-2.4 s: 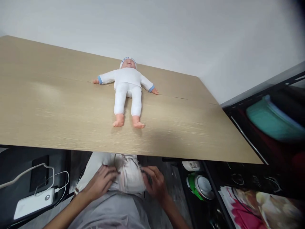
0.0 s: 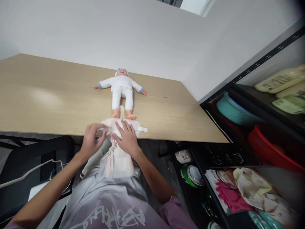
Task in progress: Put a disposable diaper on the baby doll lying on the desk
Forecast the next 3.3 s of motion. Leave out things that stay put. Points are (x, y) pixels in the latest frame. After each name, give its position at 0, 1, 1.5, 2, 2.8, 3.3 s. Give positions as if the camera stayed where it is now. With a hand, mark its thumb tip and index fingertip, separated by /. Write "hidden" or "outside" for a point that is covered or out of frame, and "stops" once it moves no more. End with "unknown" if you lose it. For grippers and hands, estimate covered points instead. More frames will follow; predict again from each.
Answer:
baby doll in white outfit: (122, 87) (123, 81) (133, 78) (129, 76) (123, 85) (122, 86)
white disposable diaper: (119, 146) (122, 143) (123, 118) (123, 113) (122, 104) (122, 104)
left hand: (105, 133)/(106, 128) (137, 101)/(140, 96) (134, 85)/(137, 79) (132, 84)/(135, 77) (120, 101)/(122, 96) (107, 108)/(116, 108)
right hand: (113, 135)/(116, 123) (115, 126)/(115, 115) (115, 103)/(117, 96) unknown

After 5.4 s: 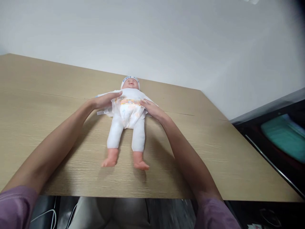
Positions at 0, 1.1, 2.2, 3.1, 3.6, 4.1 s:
white disposable diaper: (129, 113) (135, 118) (132, 120) (126, 116) (121, 116) (121, 116)
left hand: (123, 93)/(126, 102) (146, 103)/(145, 102) (143, 117)/(144, 103) (105, 111)/(103, 106) (105, 115)/(99, 117) unknown
right hand: (138, 99)/(136, 105) (149, 118)/(151, 119) (144, 110)/(149, 115) (140, 122)/(137, 108) (121, 106)/(118, 103) (116, 108)/(114, 100)

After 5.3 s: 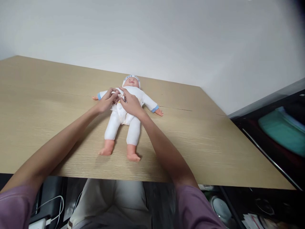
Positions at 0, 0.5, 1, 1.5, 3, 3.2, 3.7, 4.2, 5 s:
left hand: (120, 93)/(118, 96) (121, 100)/(119, 96) (123, 125)/(118, 130) (125, 121)/(119, 121) (123, 119)/(117, 115) (123, 119)/(116, 113) (123, 116)/(122, 115) (122, 115)/(117, 114) (114, 98)/(109, 93)
right hand: (121, 98)/(119, 88) (126, 100)/(121, 89) (126, 134)/(125, 134) (127, 126)/(126, 123) (131, 120)/(133, 122) (129, 122)/(131, 123) (129, 122)/(132, 123) (132, 120)/(135, 120) (145, 103)/(148, 98)

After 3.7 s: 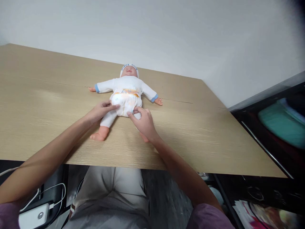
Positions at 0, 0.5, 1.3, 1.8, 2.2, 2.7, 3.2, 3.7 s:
baby doll in white outfit: (127, 92) (127, 92) (127, 91) (143, 113) outside outside outside outside
white disposable diaper: (126, 103) (126, 103) (127, 103) (154, 132) outside outside outside outside
left hand: (121, 106)/(120, 106) (121, 104)/(115, 104) (112, 89)/(107, 84) (111, 120)/(101, 111) unknown
right hand: (128, 112)/(131, 114) (131, 111)/(133, 111) (144, 94)/(148, 90) (151, 102)/(153, 98) (148, 202)/(135, 190) (134, 199)/(131, 193) (141, 188)/(142, 186) outside

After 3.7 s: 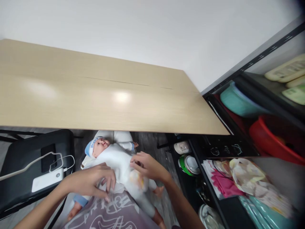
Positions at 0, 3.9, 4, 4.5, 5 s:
baby doll in white outfit: (122, 168) (114, 176) (114, 177) (111, 175) (107, 179)
white disposable diaper: (136, 181) hidden (121, 134) stops
left hand: (111, 202)/(111, 190) (134, 187)/(139, 179) (134, 187)/(139, 179) (134, 186)/(142, 178) unknown

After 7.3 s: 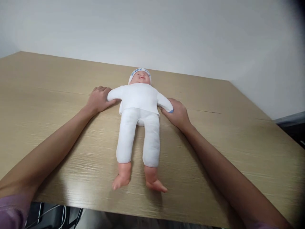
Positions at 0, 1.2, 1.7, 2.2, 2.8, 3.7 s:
left hand: (120, 100)/(112, 96) outside/(130, 207) unknown
right hand: (161, 107)/(162, 103) (184, 200)/(188, 185) unknown

